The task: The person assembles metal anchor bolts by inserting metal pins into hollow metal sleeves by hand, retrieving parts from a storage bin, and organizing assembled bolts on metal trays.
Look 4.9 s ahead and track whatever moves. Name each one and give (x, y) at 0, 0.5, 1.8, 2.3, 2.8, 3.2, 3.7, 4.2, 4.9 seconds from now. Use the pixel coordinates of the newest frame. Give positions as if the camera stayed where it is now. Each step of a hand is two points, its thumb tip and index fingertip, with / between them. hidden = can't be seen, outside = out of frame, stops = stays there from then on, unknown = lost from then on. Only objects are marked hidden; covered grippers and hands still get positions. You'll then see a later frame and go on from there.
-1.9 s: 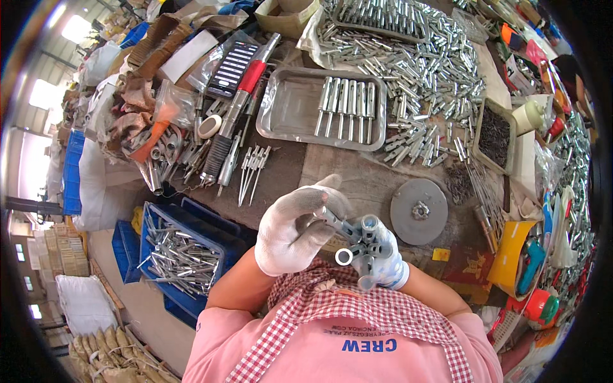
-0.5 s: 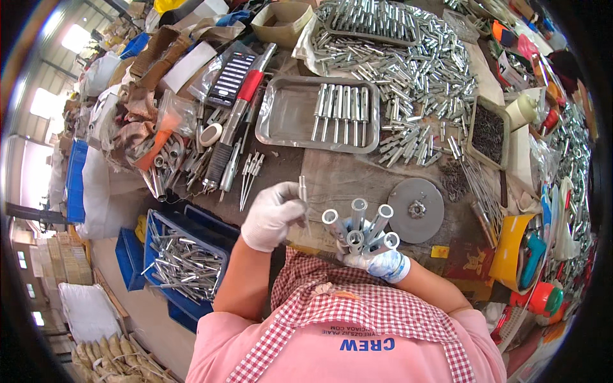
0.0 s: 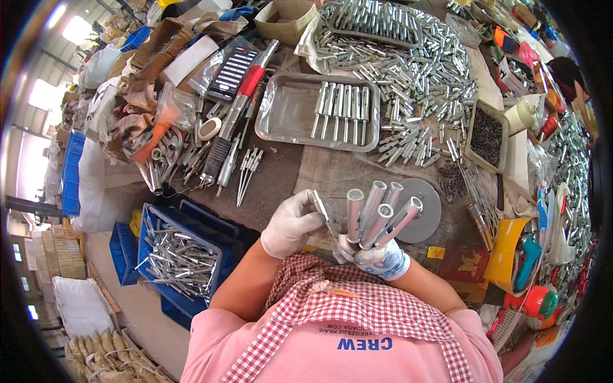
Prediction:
bunch of hollow metal sleeves: (377, 218) (337, 231) (352, 259) (339, 226) (339, 222) (347, 224) (337, 239) (337, 235) (333, 239)
metal pin with thick head: (325, 214) (234, 175) hidden (344, 200) (337, 189) (341, 191) (335, 197) (324, 206) (331, 213)
metal pin with thick head: (243, 171) (243, 171) hidden (262, 172) (276, 200) (323, 219) hidden hidden hidden
left hand: (323, 218)/(326, 206) (215, 166)/(190, 127) (255, 162)/(250, 162) (258, 156)/(248, 138) (275, 206)/(233, 149) (326, 230)/(323, 201) (326, 213)/(317, 180) (326, 201)/(324, 201) (241, 178)/(242, 132)
right hand: (360, 259)/(342, 232) (337, 263)/(327, 234) (346, 280)/(330, 251) (335, 259)/(331, 228) (336, 255)/(332, 233) (336, 255)/(328, 231) (334, 267)/(322, 238) (338, 267)/(318, 228) (337, 267)/(322, 234)

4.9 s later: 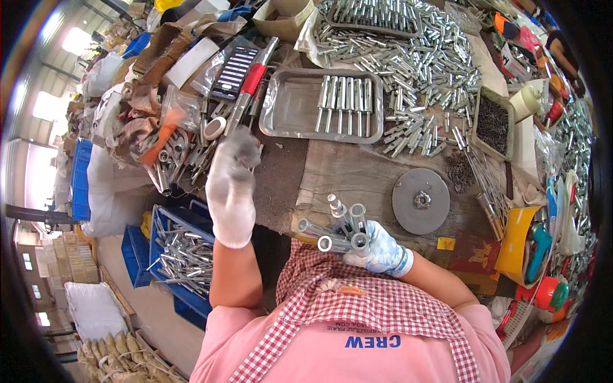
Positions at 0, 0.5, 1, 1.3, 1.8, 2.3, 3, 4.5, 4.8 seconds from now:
bunch of hollow metal sleeves: (340, 233) (331, 227) (328, 234) (327, 234) (329, 235) (328, 234) (333, 236) (338, 240) (334, 264)
metal pin with thick head: (336, 206) (292, 178) (288, 173) (288, 173) (284, 174) (286, 170) (325, 192) (340, 204) hidden
left hand: (242, 173)/(243, 129) (291, 173)/(295, 165) (263, 150)/(264, 127) (266, 150)/(265, 126) (261, 152)/(264, 127) (260, 147)/(262, 122) (319, 191)/(328, 174) (335, 204)/(343, 193) (331, 228)/(349, 230)
right hand: (345, 260)/(329, 227) (342, 257)/(326, 219) (343, 259)/(321, 226) (341, 257)/(322, 226) (337, 258)/(320, 224) (339, 257)/(322, 227) (337, 255)/(322, 222) (339, 261)/(321, 225) (341, 281)/(318, 257)

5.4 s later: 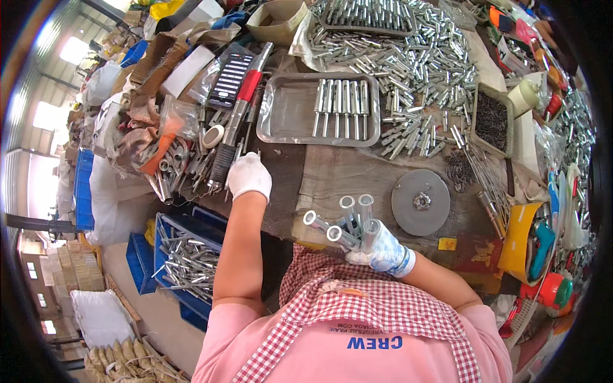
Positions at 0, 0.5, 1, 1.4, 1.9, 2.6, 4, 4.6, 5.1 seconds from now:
bunch of hollow metal sleeves: (347, 225) (338, 222) (344, 215) (349, 215) (351, 219) (350, 233) (357, 232) (352, 238) (353, 240)
metal pin with thick head: (255, 164) (257, 157) (271, 214) (309, 222) (332, 226) hidden hidden hidden hidden
metal pin with thick head: (255, 178) (255, 178) (255, 178) (255, 178) (255, 178) (255, 178) (338, 205) (355, 213) (337, 215)
left hand: (257, 163)/(254, 165) (247, 150)/(239, 122) (264, 223)/(212, 169) (321, 238)/(290, 193) (341, 236)/(336, 211) (236, 156)/(228, 150) (333, 216)/(337, 180) (245, 239)/(244, 132) (348, 232)/(343, 214)
right hand: (345, 260)/(335, 230) (345, 259)/(333, 232) (347, 237)/(345, 220) (345, 237)/(347, 212) (352, 233)/(349, 211) (344, 257)/(341, 227) (351, 265)/(332, 230) (349, 268)/(335, 229) (347, 269)/(329, 237)

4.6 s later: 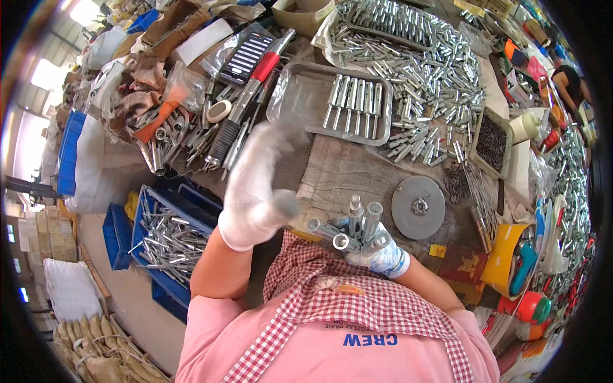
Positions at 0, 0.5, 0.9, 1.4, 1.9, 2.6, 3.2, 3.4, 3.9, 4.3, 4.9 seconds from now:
bunch of hollow metal sleeves: (351, 232) (352, 234) (345, 237) (375, 260) (388, 273) (376, 221) (385, 218) (385, 223) stops
metal pin with thick head: (355, 208) (348, 204) (297, 165) (274, 180) (274, 187) (274, 187) (274, 187) (274, 187) hidden hidden hidden
slotted metal sleeve with pin: hidden hidden hidden hidden hidden (334, 189) (281, 173) (291, 172) (311, 187) (312, 189) (316, 193)
left hand: (273, 213)/(272, 104) (364, 222)/(355, 204) (287, 137)/(289, 135) (282, 154)/(269, 157) (371, 291)/(386, 225) (320, 204)/(319, 168) (262, 157)/(270, 130) (274, 151)/(280, 132) (288, 160)/(298, 140) (297, 172)/(308, 144) (297, 178)/(310, 143)
right hand: (345, 262)/(334, 222) (344, 263)/(327, 229) (342, 259)/(330, 230) (353, 265)/(350, 236) (360, 255)/(351, 235) (356, 238)/(356, 206) (358, 236)/(363, 208) (356, 241)/(360, 214) stops

